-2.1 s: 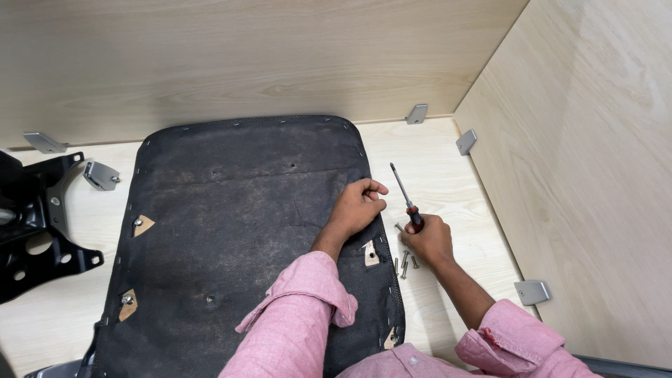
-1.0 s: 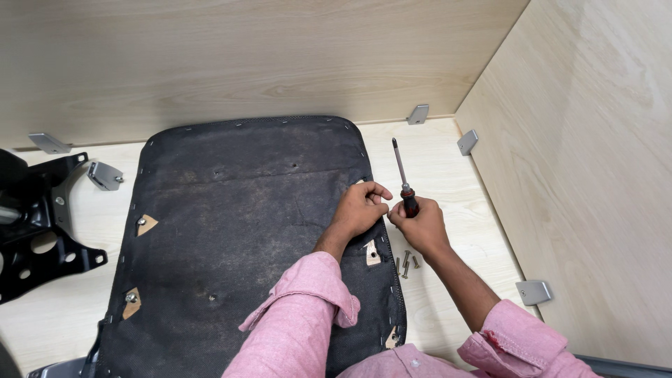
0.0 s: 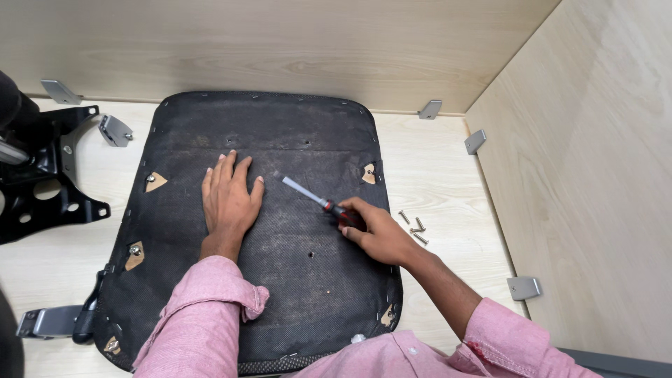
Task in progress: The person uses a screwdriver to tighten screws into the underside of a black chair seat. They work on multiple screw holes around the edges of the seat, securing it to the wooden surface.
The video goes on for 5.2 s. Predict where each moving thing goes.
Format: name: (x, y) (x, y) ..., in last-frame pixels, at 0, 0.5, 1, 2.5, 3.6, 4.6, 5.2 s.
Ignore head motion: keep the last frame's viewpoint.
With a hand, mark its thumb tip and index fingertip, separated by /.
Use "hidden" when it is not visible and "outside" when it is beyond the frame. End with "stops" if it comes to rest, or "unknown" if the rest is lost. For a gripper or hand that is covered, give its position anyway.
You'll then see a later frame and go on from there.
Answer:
red and black screwdriver: (328, 206) (314, 233) (313, 233) (312, 235) (171, 237) (145, 272) (158, 270)
small metal screw: (111, 343) (111, 343) (111, 343) (111, 343) (111, 343) (160, 312) (166, 311)
left hand: (259, 179)/(245, 158) (262, 182)/(247, 160) (259, 184)/(250, 167) (238, 184)/(237, 190) (97, 265)/(95, 252) (130, 332)/(136, 317) (140, 328)/(144, 316)
right hand: (345, 232)/(338, 213) (339, 245)/(332, 225) (342, 246)/(334, 225) (335, 247)/(330, 228) (191, 253)/(214, 214) (141, 253)/(168, 235) (156, 241)/(184, 228)

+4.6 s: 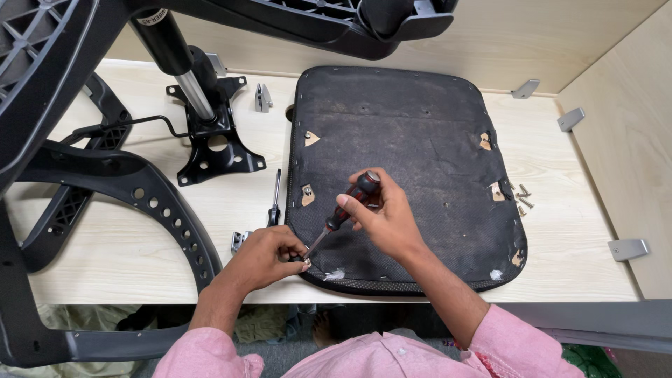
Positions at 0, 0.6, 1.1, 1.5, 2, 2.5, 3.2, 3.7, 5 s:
red and black screwdriver: (339, 215) (348, 214) (347, 213) (338, 208) (326, 208) (326, 210) (322, 216) (327, 221) (341, 218)
small metal screw: (307, 261) (311, 261) (312, 260) (313, 257) (314, 256) (315, 257) (317, 253) hidden hidden
left hand: (304, 270)/(304, 260) (308, 269)/(308, 260) (308, 268)/(306, 260) (311, 263)/(306, 258) (316, 262)/(308, 254) (317, 266)/(310, 256) (320, 259)/(311, 250) (317, 256)/(309, 250) (333, 253)/(313, 249)
right hand: (341, 198)/(352, 187) (351, 189)/(363, 182) (347, 202)/(353, 181) (343, 211)/(336, 164) (328, 202)/(318, 164) (329, 206)/(322, 164) (319, 225)/(304, 198) (320, 233)/(309, 201) (334, 229)/(322, 196)

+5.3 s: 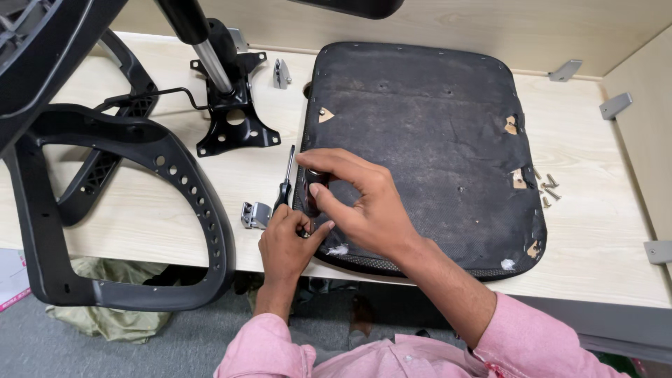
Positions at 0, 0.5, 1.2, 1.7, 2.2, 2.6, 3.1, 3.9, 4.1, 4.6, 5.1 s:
red and black screwdriver: (315, 193) (318, 192) (301, 188) (298, 195) (290, 208) (284, 210) (280, 212) (283, 211) (284, 202) (292, 203) (293, 201)
left hand: (329, 227)/(303, 234) (329, 221)/(304, 232) (321, 237)/(306, 231) (321, 233)/(305, 233) (321, 233)/(308, 219) (321, 237)/(308, 214) (320, 233)/(312, 218) (318, 239)/(304, 226) (309, 246)/(301, 234) (315, 244)/(304, 237) (317, 242)/(304, 235)
right hand: (315, 189)/(301, 159) (321, 186)/(307, 155) (305, 186)/(294, 155) (293, 197)/(278, 173) (283, 218)/(272, 189) (277, 223)/(265, 196) (271, 222)/(263, 200) (271, 225)/(260, 195) (282, 212)/(270, 169) (290, 203)/(275, 173) (283, 207)/(277, 181)

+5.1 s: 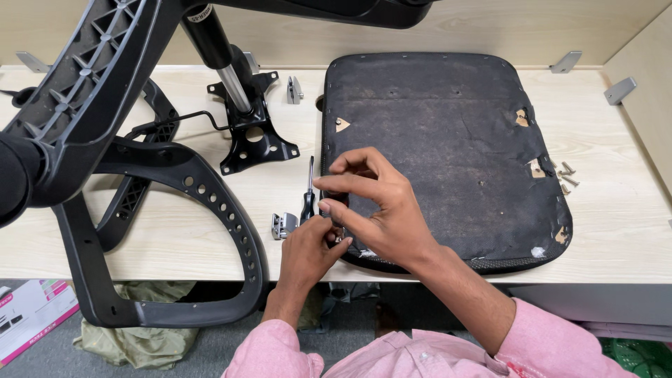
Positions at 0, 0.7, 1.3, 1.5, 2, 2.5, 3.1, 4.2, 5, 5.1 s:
right hand: (326, 207)/(318, 183) (329, 210)/(326, 189) (333, 202)/(321, 174) (331, 205)/(317, 183) (334, 199)/(318, 174) (335, 205)/(318, 178) (334, 204)/(315, 178) (329, 206)/(324, 168) (336, 219)/(305, 185) (320, 227)/(299, 197)

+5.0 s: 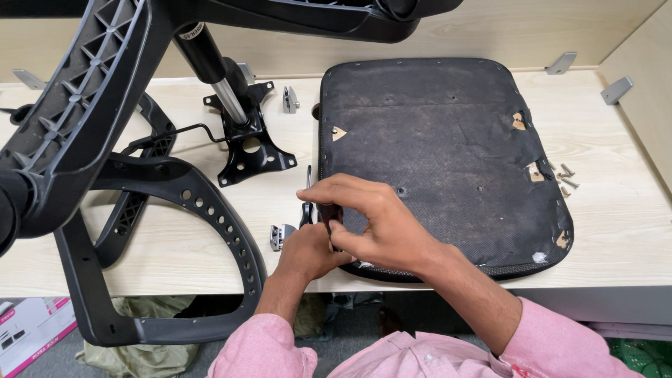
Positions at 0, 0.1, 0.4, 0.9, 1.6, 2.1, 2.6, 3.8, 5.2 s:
red and black screwdriver: (331, 215) (325, 219) (319, 218) (335, 227) (337, 219) (337, 223) (336, 232) (334, 237) (351, 220)
left hand: (351, 258)/(333, 250) (351, 252)/(335, 248) (348, 251)/(332, 248) (345, 239)/(339, 232) (349, 234)/(346, 200) (353, 252)/(339, 242) (349, 248)/(337, 236) (346, 248)/(334, 237) (343, 253)/(333, 248)
right hand: (332, 228)/(300, 195) (316, 237)/(295, 208) (323, 233)/(292, 199) (339, 241)/(303, 222) (329, 237)/(308, 219) (329, 238)/(312, 212) (329, 246)/(316, 217) (338, 250)/(309, 224) (351, 228)/(328, 199)

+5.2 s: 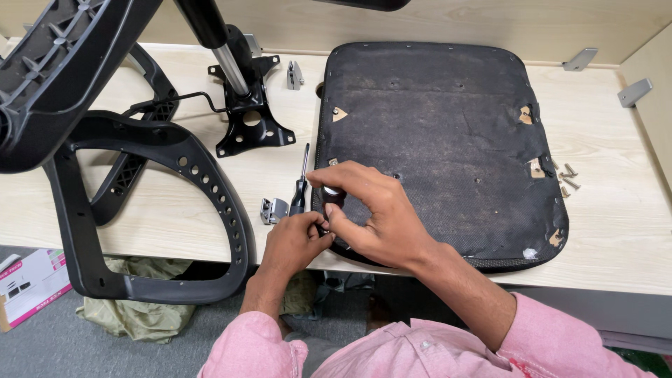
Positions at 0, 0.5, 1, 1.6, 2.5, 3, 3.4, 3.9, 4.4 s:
red and black screwdriver: (332, 202) (333, 197) (333, 194) (319, 205) (317, 204) (318, 207) (313, 209) stops
left hand: (330, 238)/(321, 232) (333, 233)/(326, 229) (334, 231)/(325, 229) (331, 231)/(319, 234) (331, 231)/(318, 231) (330, 227)/(315, 233) (322, 217)/(318, 227) (329, 216)/(321, 207) (330, 218)/(326, 218)
right hand: (331, 210)/(310, 178) (323, 209)/(312, 179) (327, 204)/(316, 162) (320, 213)/(299, 185) (314, 213)/(302, 188) (310, 219)/(300, 191) (313, 224)/(295, 201) (305, 231)/(294, 205) (309, 226)/(293, 199)

